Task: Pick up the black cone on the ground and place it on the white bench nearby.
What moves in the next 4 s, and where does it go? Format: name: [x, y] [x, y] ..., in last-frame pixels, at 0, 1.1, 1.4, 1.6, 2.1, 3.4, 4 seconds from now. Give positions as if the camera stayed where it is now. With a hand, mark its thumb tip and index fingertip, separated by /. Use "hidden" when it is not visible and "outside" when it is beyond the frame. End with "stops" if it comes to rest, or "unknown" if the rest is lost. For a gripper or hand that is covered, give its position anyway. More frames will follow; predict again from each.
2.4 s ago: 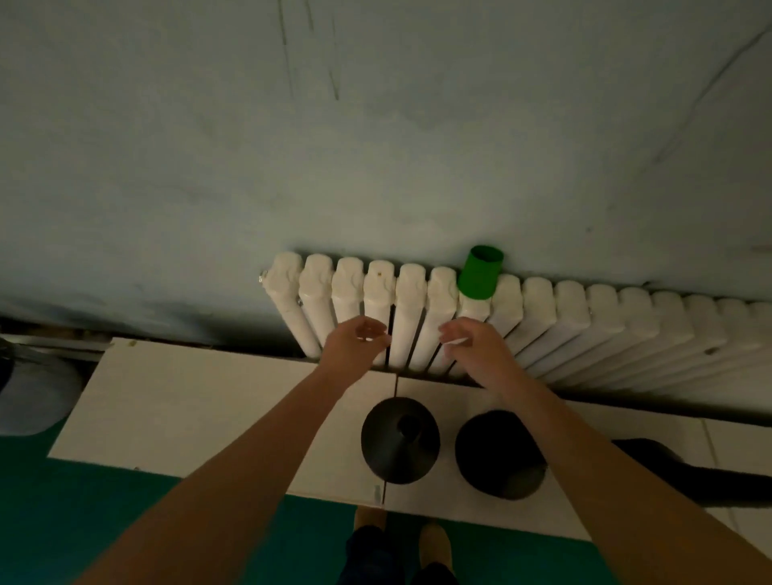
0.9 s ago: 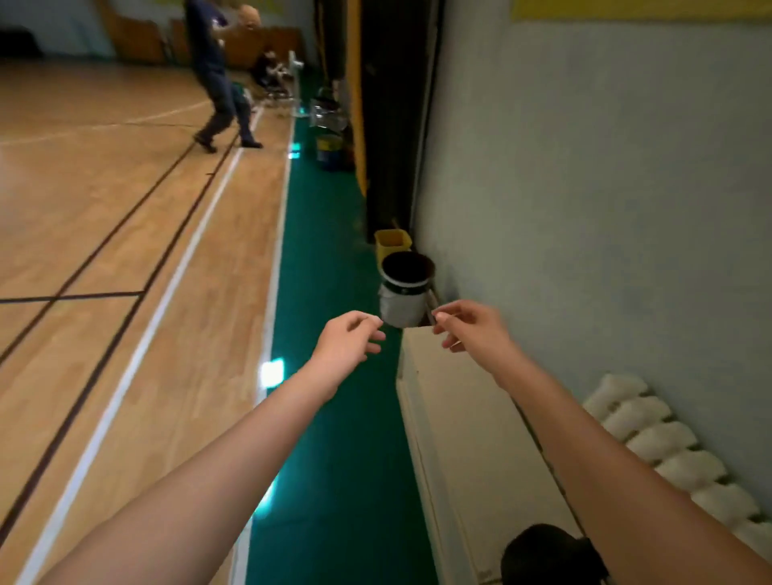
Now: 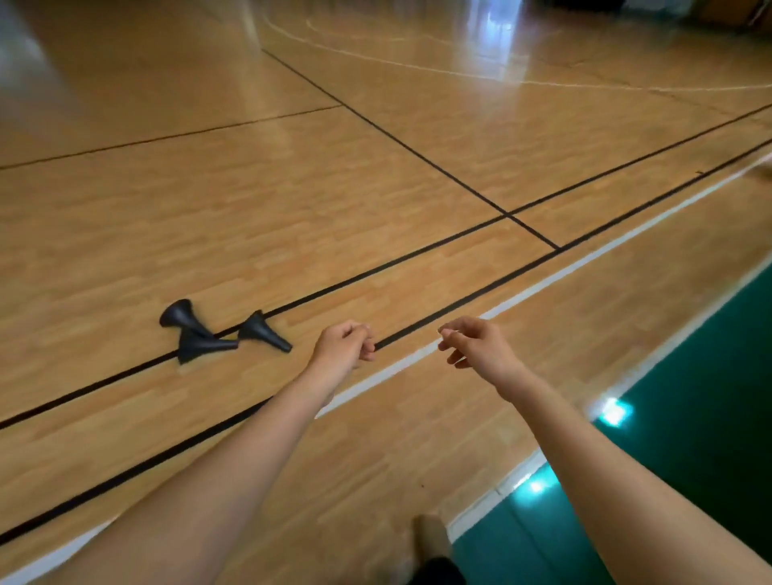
left hand: [364, 325]/[375, 340] [198, 264]/[214, 265] [156, 238]/[172, 241] [145, 229]/[159, 232] [163, 198]/[175, 201] [174, 182]/[178, 186] [203, 245]/[205, 250]
right hand: [447, 331]/[440, 335] [271, 242]/[263, 251] [231, 224]/[223, 231] [220, 218]/[210, 224] [224, 191]/[217, 196] [206, 185]/[203, 190] [250, 254]/[249, 258]

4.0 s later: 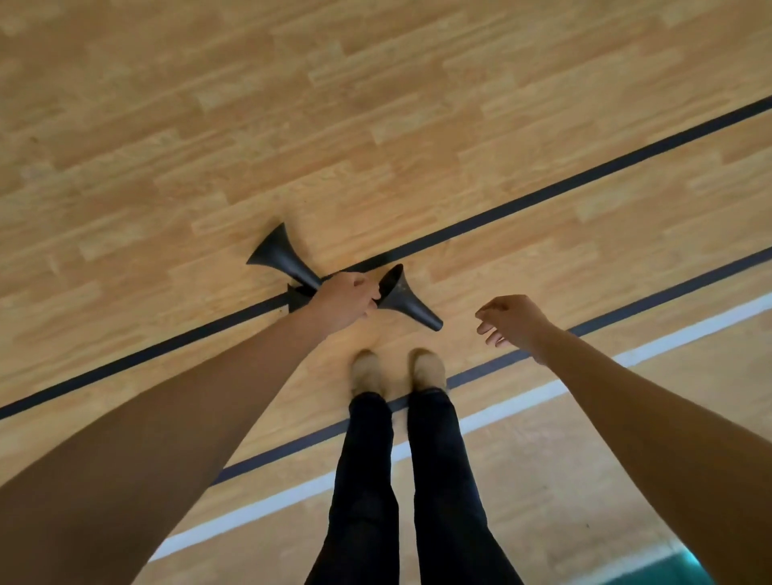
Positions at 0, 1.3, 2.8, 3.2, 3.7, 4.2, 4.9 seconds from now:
left hand: [376, 283]/[381, 296] [378, 301]/[375, 301] unknown
right hand: [482, 313]/[477, 319] [438, 310]/[440, 309] unknown

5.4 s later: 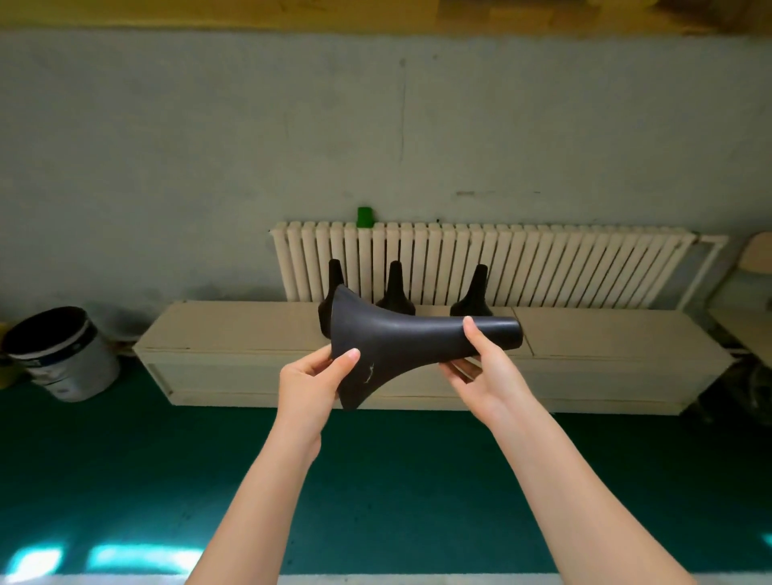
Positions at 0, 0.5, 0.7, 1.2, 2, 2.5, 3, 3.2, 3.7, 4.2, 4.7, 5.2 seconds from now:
black plastic cone with scuff mark: [407, 340] [395, 293] [413, 260] [430, 241] [397, 215] [410, 207] [422, 222] [419, 231] [417, 258] [413, 265] [409, 254] [397, 269]
left hand: [358, 351]/[352, 334] [360, 293]/[357, 284] [382, 260]/[381, 253] [405, 235]/[401, 232] [372, 213]/[374, 210] [386, 207]/[387, 202] [398, 218]/[401, 217] [395, 227]/[396, 230] [390, 263]/[391, 267] [385, 270]/[384, 276] [385, 275]/[383, 279] [378, 281]/[371, 286]
right hand: [462, 322]/[467, 336] [437, 279]/[444, 295] [448, 248]/[453, 264] [458, 235]/[462, 250] [422, 212]/[428, 223] [431, 203]/[436, 212] [440, 219]/[445, 226] [438, 226]/[441, 235] [432, 244]/[440, 255] [425, 249]/[434, 258] [410, 234]/[424, 230] [392, 256]/[405, 251]

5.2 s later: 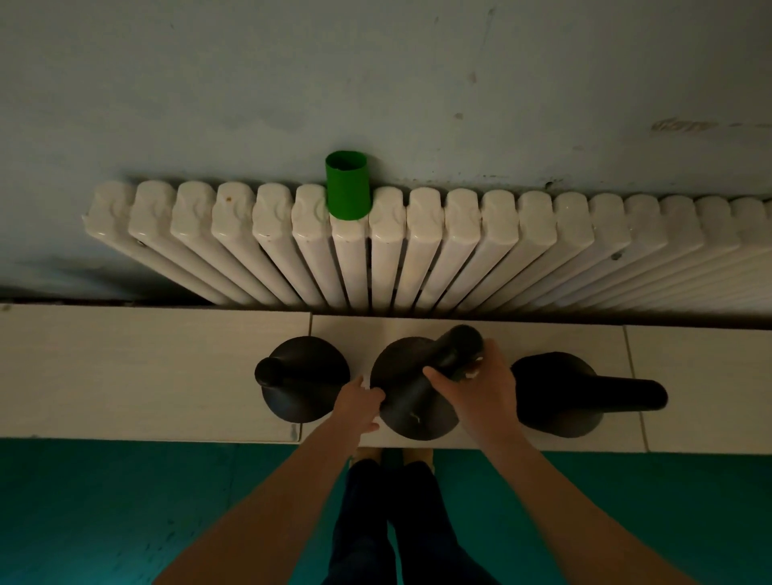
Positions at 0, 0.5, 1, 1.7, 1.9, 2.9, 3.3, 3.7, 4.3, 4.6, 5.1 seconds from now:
left hand: [382, 395]/[367, 377] [435, 363]/[431, 339] [430, 371]/[426, 351] [430, 373]/[430, 356] [417, 369]/[423, 360] outside unknown
right hand: [423, 371]/[459, 355] [412, 385]/[439, 366] [421, 388]/[434, 365] [426, 391]/[438, 367] [468, 370]/[462, 362] outside unknown

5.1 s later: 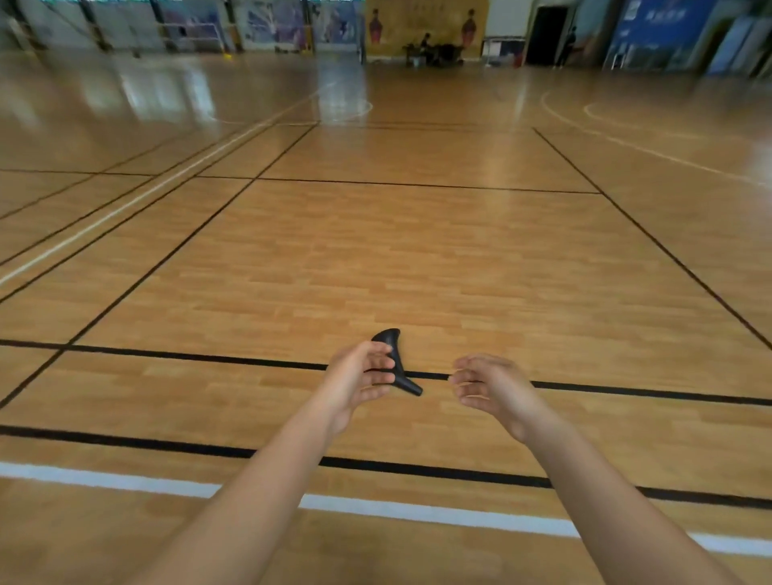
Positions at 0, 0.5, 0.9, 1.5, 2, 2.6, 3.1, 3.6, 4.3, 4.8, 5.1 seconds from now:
black plastic cone: [402, 382] [402, 382] [402, 382] [402, 382] [402, 382] [396, 381] [398, 347] [416, 250] [480, 170] [531, 227] [555, 316]
left hand: [380, 346]/[393, 352] [425, 278]/[434, 284] [417, 254]/[425, 258] [385, 237]/[388, 239] [373, 302]/[374, 305] [389, 371]/[387, 376] [387, 334]/[385, 339] [404, 238]/[403, 245] [442, 180]/[449, 181] [490, 215]/[499, 222] [518, 280]/[521, 290]
right hand: [464, 362]/[452, 366] [479, 292]/[473, 295] [466, 260]/[462, 264] [421, 248]/[418, 251] [428, 311]/[424, 314] [418, 381]/[421, 388] [427, 353]/[425, 355] [437, 240]/[438, 253] [499, 160]/[500, 173] [536, 236]/[534, 252] [539, 341]/[540, 358]

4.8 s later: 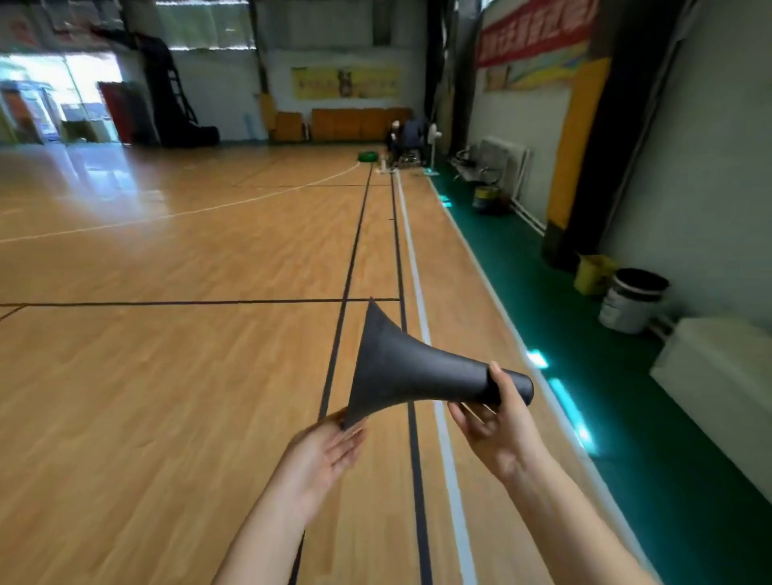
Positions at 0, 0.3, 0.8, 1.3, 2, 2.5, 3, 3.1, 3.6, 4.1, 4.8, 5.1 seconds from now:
black plastic cone: [422, 372] [655, 387] outside outside outside outside outside outside outside outside outside outside
left hand: [345, 421]/[358, 412] [553, 413]/[562, 415] outside outside outside outside outside outside outside outside outside outside
right hand: [484, 368]/[473, 383] [742, 406]/[709, 416] outside outside outside outside outside outside outside outside outside outside

